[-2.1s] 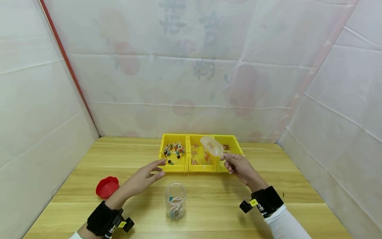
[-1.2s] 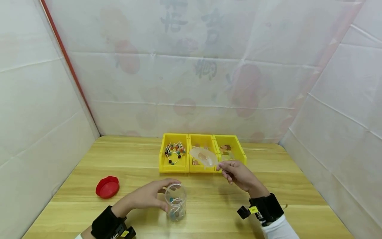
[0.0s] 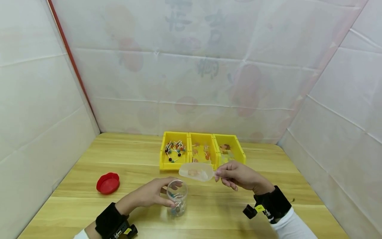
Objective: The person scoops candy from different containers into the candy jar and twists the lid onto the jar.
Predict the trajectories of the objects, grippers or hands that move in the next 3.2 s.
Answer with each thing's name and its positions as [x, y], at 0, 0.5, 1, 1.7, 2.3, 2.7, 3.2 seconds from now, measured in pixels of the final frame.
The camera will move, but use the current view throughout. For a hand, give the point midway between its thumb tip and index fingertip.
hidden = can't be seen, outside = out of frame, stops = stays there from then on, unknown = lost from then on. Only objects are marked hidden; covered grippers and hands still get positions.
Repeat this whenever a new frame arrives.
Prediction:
translucent plastic scoop: [198, 172] [198, 179] [199, 180] [201, 181] [206, 170] [212, 157] [212, 153]
left hand: [182, 195] [181, 195] [182, 195] [182, 195] [181, 191] [175, 172] [169, 158]
right hand: [222, 179] [222, 184] [223, 183] [224, 183] [229, 174] [230, 162] [226, 157]

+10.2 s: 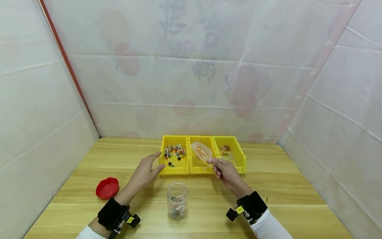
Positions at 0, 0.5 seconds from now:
left hand: [164, 160] [172, 170]

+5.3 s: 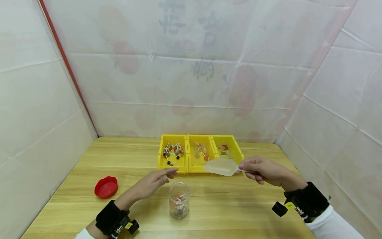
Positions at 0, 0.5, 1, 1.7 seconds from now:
translucent plastic scoop: [222, 167] [236, 161] [238, 161] [232, 158]
left hand: [175, 175] [167, 161] [164, 154] [162, 156]
right hand: [244, 171] [255, 166] [251, 164] [242, 162]

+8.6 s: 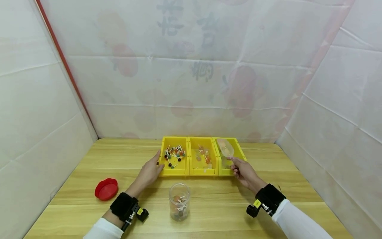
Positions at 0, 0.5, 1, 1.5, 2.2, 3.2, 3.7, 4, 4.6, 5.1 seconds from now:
translucent plastic scoop: [226, 148] [226, 147] [218, 148] [211, 154] [207, 160] [204, 173] [202, 181] stops
left hand: [163, 158] [163, 157] [167, 163] [174, 177] [183, 196] stops
right hand: [234, 159] [237, 158] [232, 159] [228, 164] [228, 169] [226, 179] [225, 184] [225, 185] [224, 183] [224, 181]

